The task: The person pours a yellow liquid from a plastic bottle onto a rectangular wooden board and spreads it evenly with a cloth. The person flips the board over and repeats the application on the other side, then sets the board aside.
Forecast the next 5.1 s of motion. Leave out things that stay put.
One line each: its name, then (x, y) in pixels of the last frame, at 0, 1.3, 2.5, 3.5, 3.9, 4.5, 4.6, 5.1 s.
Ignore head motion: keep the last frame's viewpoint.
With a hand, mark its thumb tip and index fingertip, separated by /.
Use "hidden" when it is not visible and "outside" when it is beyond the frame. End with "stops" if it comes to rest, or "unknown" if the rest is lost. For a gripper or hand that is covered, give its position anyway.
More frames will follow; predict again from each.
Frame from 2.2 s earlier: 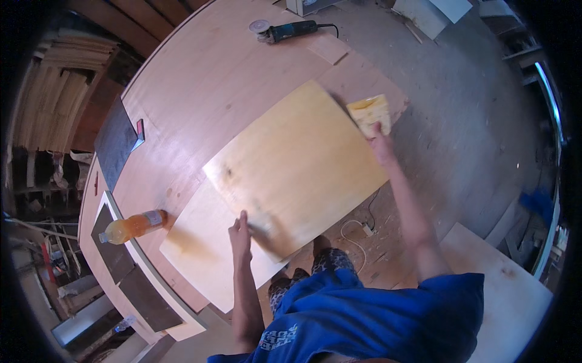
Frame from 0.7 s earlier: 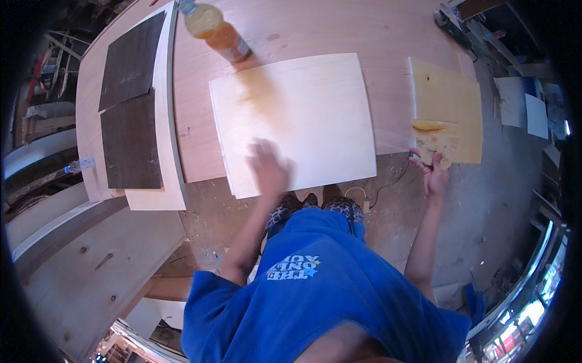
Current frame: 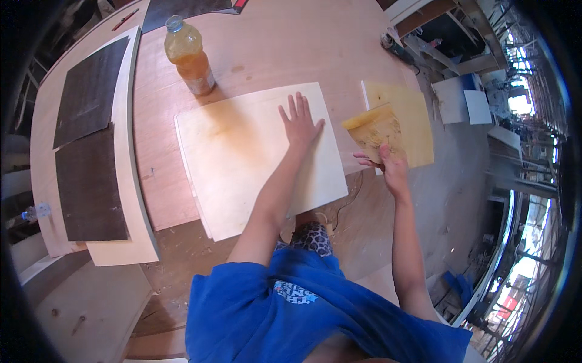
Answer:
flat yellow-stained spreader pad: (375, 132) (312, 94) (313, 142) (318, 153) (338, 153) (351, 150) (345, 158) (324, 166)
left hand: (319, 121)/(299, 96) (295, 278)/(286, 286) (286, 259)/(281, 263) (277, 265)/(275, 266) (291, 280)/(290, 280) (277, 281)/(272, 281) (278, 283)/(273, 282) unknown
right hand: (384, 144)/(372, 137) (327, 98)/(313, 100) (327, 148)/(314, 147) (332, 158)/(317, 159) (349, 157)/(333, 158) (354, 149)/(342, 154) (356, 154)/(342, 159) (332, 171)/(324, 170)

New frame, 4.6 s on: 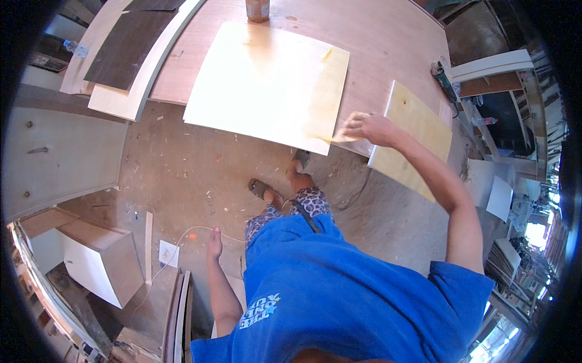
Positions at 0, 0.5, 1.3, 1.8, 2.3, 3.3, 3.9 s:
flat yellow-stained spreader pad: (346, 132) (321, 122) (335, 79) (332, 62) (337, 60) (333, 127) (312, 136)
right hand: (359, 133)/(343, 132) (326, 130)/(320, 127) (336, 97)/(336, 77) (327, 71)/(329, 56) (332, 69)/(332, 57) (332, 131)/(324, 122) (312, 158)/(316, 130)

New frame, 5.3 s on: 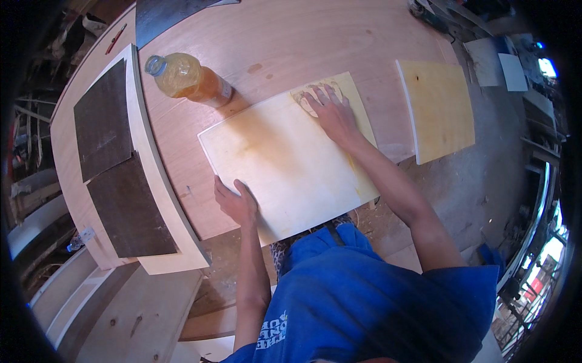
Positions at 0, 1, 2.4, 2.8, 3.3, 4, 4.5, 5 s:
flat yellow-stained spreader pad: (316, 98) (316, 97) (363, 219) (352, 182) (290, 109) (296, 111) (298, 104) (349, 221)
left hand: (237, 182)/(216, 178) (238, 181)/(216, 177) (238, 176)/(216, 172) (243, 194)/(221, 179) (251, 207)/(230, 190) (251, 209)/(230, 191) (250, 207)/(230, 190) (258, 201)/(240, 182)
right hand: (320, 109)/(308, 94) (319, 106)/(307, 93) (375, 229)/(365, 218) (359, 198)/(351, 178) (294, 122)/(283, 107) (298, 119)/(287, 106) (303, 115)/(291, 102) (360, 231)/(350, 221)

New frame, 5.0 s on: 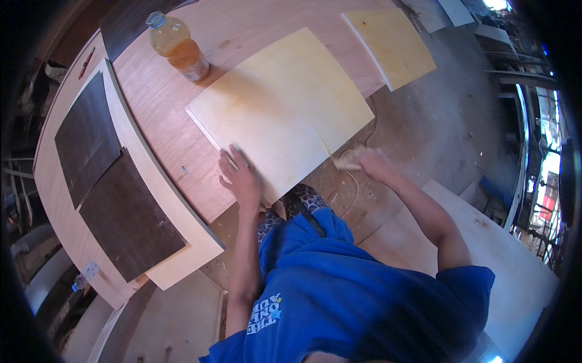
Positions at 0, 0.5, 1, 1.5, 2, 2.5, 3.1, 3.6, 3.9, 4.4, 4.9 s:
flat yellow-stained spreader pad: (349, 159) (288, 99) (245, 79) (248, 77) (289, 103) (321, 160) (229, 92) (230, 94) (231, 90) (305, 153) (323, 164)
left hand: (255, 163)/(233, 148) (301, 203)/(297, 199) (246, 253)/(244, 253) (249, 260)/(249, 259) (244, 261)/(242, 258) (228, 256)/(227, 252) (242, 270)/(241, 268) (237, 258)/(237, 257) (239, 260)/(238, 258) (248, 253)/(247, 247) (193, 96)/(153, 88)
right hand: (363, 164)/(350, 159) (296, 110)/(282, 94) (249, 89)/(235, 79) (253, 86)/(241, 78) (296, 109)/(281, 103) (337, 170)/(317, 155) (234, 103)/(220, 92) (236, 104)/(222, 93) (239, 99)/(224, 90) (313, 161)/(298, 154) (327, 171)/(322, 162)

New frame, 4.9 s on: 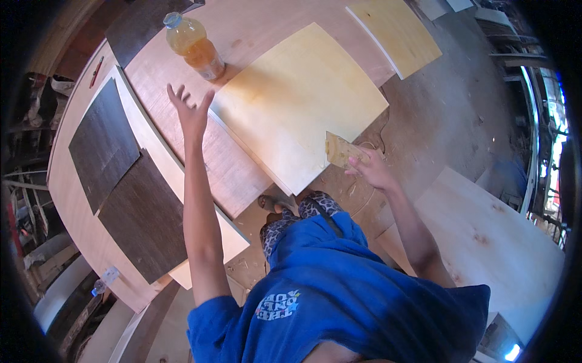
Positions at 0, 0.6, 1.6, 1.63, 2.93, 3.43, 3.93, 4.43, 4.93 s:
flat yellow-stained spreader pad: (344, 152) (334, 130) (251, 102) (251, 101) (247, 110) (254, 108) (342, 183) (266, 115) (237, 99)
plastic bottle of yellow liquid: (195, 48) (189, 62) (178, 148) (177, 146) (153, 83) (152, 89) stops
left hand: (212, 93)/(171, 88) (196, 82)/(181, 62) (181, 167)/(173, 140) (181, 166)/(174, 139) (174, 89)/(154, 80) (179, 89)/(157, 81) (213, 152)/(190, 147) (254, 276)/(247, 272) (278, 290)/(277, 287)
right hand: (348, 158)/(342, 150) (339, 137)/(332, 127) (273, 112)/(251, 99) (273, 112)/(250, 99) (254, 121)/(241, 113) (261, 117)/(245, 111) (354, 190)/(337, 184) (282, 124)/(261, 110) (243, 106)/(225, 98)

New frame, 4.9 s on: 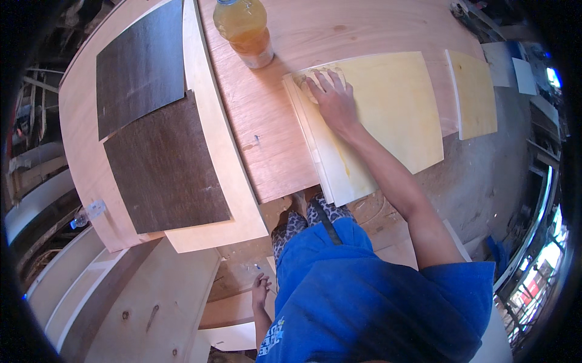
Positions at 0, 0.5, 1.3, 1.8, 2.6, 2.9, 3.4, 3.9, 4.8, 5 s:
flat yellow-stained spreader pad: (321, 85) (322, 82) (351, 141) (370, 178) (315, 87) (286, 79) (322, 101) (317, 115) (341, 156) (345, 155)
left hand: (265, 277)/(263, 273) (256, 272)/(254, 268) (246, 267)/(245, 262) (234, 249)/(233, 244) (241, 259)/(240, 255) (237, 254)/(235, 250) (241, 253)/(239, 248) (238, 248)/(237, 243) stops
right hand: (323, 95)/(309, 77) (328, 97)/(314, 78) (358, 149)/(344, 138) (380, 195)/(376, 178) (323, 98)/(321, 87) (282, 89)/(285, 89) (326, 111)/(323, 99) (322, 126)/(319, 115) (343, 164)/(337, 145) (351, 168)/(346, 147)

